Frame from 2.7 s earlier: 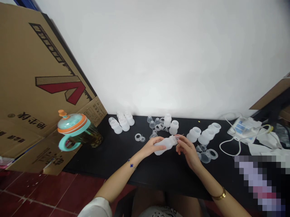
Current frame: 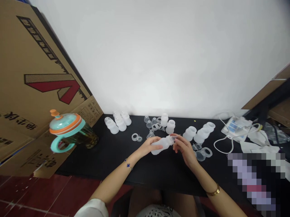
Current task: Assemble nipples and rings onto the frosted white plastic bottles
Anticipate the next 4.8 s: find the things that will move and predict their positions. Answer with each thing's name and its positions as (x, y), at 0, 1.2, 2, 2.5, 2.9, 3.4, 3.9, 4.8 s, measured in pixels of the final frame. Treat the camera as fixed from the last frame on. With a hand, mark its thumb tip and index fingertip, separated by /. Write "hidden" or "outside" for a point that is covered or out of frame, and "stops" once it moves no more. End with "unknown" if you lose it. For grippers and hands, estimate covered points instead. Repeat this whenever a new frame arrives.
left hand: (164, 147)/(165, 142) (163, 147)/(165, 142) (163, 148)/(165, 142) (164, 148)/(164, 142) (165, 149)/(163, 138) (164, 149)/(163, 137) (164, 148)/(163, 139) (164, 147)/(163, 140)
right hand: (175, 138)/(171, 136) (175, 138)/(171, 136) (174, 139)/(172, 138) (174, 138)/(173, 139) (174, 137)/(173, 139) (174, 137)/(173, 141) (174, 138)/(173, 137) (174, 139)/(173, 138)

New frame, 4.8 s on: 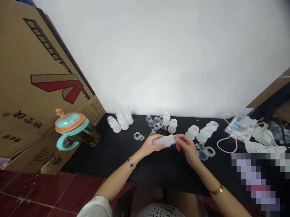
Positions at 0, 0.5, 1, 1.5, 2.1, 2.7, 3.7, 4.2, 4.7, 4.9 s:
right hand: (176, 138)/(175, 137) (176, 138)/(175, 137) (176, 137)/(175, 137) (176, 137)/(176, 140) (176, 136)/(179, 145) (176, 136)/(180, 146) (176, 135)/(181, 147) (175, 138)/(173, 135) (175, 139)/(175, 138) (176, 139)/(176, 140)

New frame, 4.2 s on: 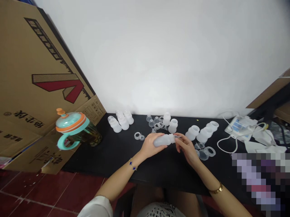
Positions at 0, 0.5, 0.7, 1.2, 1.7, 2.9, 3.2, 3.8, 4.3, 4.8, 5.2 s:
frosted white bottle with nipple and ring: (164, 140) (165, 141) (165, 142) (165, 141) (166, 142) (165, 141) (166, 141) (167, 142) (166, 141) (168, 144) (171, 146)
left hand: (166, 146)/(164, 135) (167, 148)/(165, 136) (168, 149)/(166, 136) (168, 149)/(166, 136) (168, 149)/(166, 136) (167, 148)/(166, 136) (168, 149)/(166, 136) (169, 149)/(167, 136) (169, 148)/(166, 137) (170, 151)/(169, 139) (171, 150)/(170, 141)
right hand: (176, 138)/(174, 135) (176, 139)/(175, 138) (176, 139)/(176, 140) (176, 138)/(178, 142) (177, 138)/(179, 143) (173, 141)/(171, 135) (172, 141)/(172, 137) (173, 140)/(173, 137) (171, 142)/(170, 137) (173, 140)/(172, 138) (172, 140)/(170, 137)

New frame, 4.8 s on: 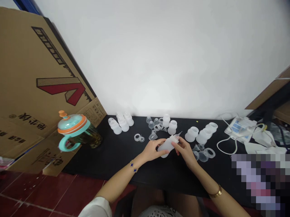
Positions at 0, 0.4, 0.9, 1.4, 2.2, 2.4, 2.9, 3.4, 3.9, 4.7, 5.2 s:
left hand: (169, 152)/(169, 140) (170, 151)/(170, 143) (168, 147)/(166, 140) (166, 144)/(165, 138) (166, 145)/(165, 137) (166, 144)/(165, 139) (159, 140)/(161, 136) (155, 139)/(154, 133) (158, 136)/(156, 131) (156, 132)/(155, 130) (151, 128)/(155, 131)
right hand: (172, 142)/(172, 140) (172, 142)/(169, 138) (167, 150)/(166, 139) (169, 146)/(166, 135) (171, 141)/(167, 138) (171, 141)/(167, 140) (171, 141)/(167, 141) stops

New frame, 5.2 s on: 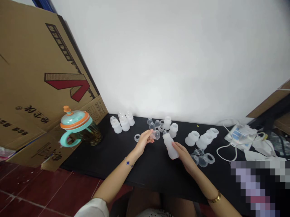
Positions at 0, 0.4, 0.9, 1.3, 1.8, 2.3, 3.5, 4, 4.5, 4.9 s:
left hand: (152, 129)/(155, 133) (154, 131)/(153, 132) (152, 129)/(153, 130) (151, 130)/(153, 130) (153, 130)/(154, 130) (156, 134)/(156, 131) (157, 135)/(157, 132) (158, 136)/(158, 132) (159, 138)/(159, 132) (160, 140)/(159, 133)

